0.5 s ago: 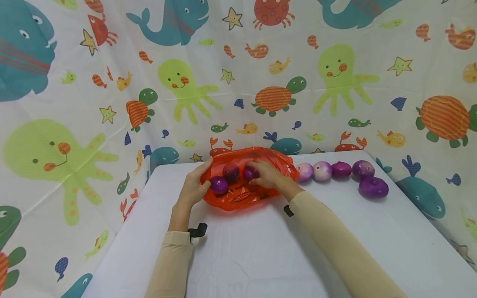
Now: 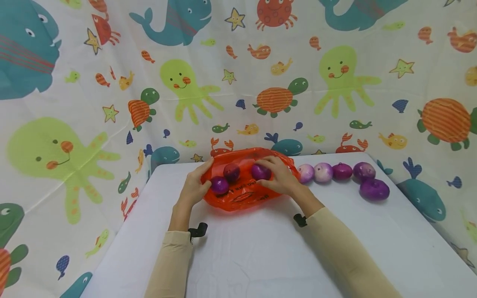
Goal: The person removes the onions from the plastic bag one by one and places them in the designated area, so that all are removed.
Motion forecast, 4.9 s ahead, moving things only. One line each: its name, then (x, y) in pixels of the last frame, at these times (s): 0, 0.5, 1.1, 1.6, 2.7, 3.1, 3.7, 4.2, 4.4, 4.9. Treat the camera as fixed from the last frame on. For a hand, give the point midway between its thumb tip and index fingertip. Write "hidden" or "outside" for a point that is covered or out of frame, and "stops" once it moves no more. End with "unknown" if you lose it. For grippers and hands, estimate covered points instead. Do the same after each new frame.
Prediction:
purple onion: (261, 171) (274, 170) (279, 169) (286, 167) (301, 165) (307, 164) (319, 165) (330, 164) (335, 165) (342, 168)
right hand: (251, 173) (264, 171) (271, 170) (277, 169) (292, 165) (298, 165) (311, 165) (323, 164) (327, 165) (333, 168)

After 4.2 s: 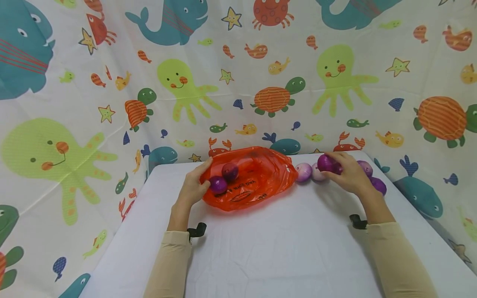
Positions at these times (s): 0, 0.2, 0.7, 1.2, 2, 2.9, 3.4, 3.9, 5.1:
purple onion: (328, 163) (332, 164) (339, 167) (342, 172) (342, 179) (344, 184) (344, 184) hidden (345, 186)
right hand: (321, 163) (325, 164) (331, 167) (333, 172) (336, 181) (338, 184) (336, 182) (316, 171) (264, 173)

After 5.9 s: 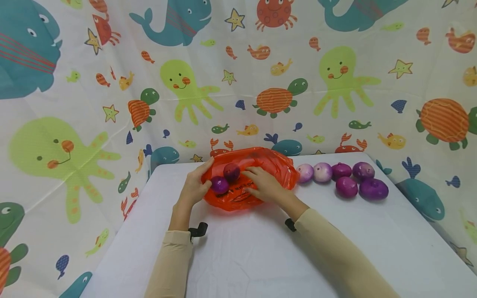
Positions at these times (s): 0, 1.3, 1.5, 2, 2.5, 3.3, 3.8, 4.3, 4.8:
purple onion: (232, 172) (233, 174) (233, 175) (238, 178) (241, 178) (258, 174) (263, 174) (264, 175) (272, 172)
right hand: (238, 182) (228, 181) (228, 181) (230, 181) (232, 180) (249, 176) (257, 176) (257, 176) (265, 173)

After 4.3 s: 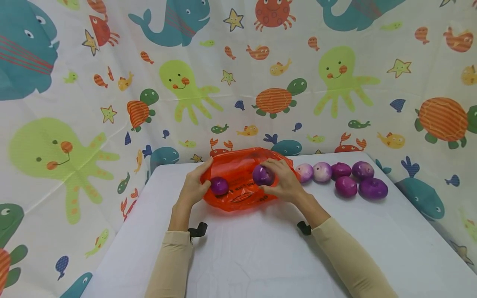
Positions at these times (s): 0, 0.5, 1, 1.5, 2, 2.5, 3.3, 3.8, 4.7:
purple onion: (263, 175) (271, 172) (282, 169) (294, 163) (306, 162) (312, 165) (318, 174) (321, 182) (323, 185)
right hand: (257, 176) (265, 173) (275, 169) (286, 163) (299, 164) (306, 165) (311, 174) (314, 184) (316, 186)

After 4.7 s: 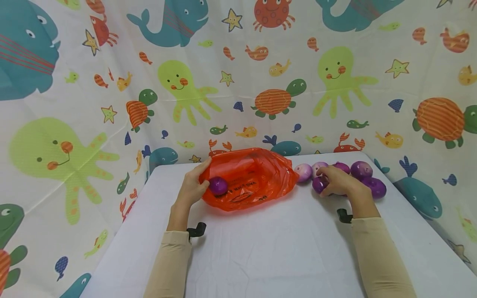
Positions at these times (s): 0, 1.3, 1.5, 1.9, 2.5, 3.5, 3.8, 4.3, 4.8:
right hand: (315, 186) (303, 172) (302, 167) (295, 162) (277, 167) (249, 173) (240, 175) (230, 179) (222, 185)

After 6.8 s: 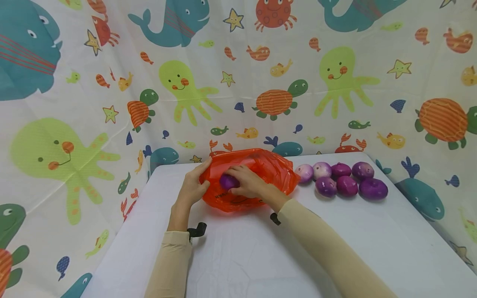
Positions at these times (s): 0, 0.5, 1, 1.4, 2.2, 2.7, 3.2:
purple onion: (230, 181) (244, 175) (262, 173) (271, 170) (295, 169) (304, 178) hidden
right hand: (221, 182) (236, 178) (255, 175) (264, 173) (288, 171) (297, 180) unknown

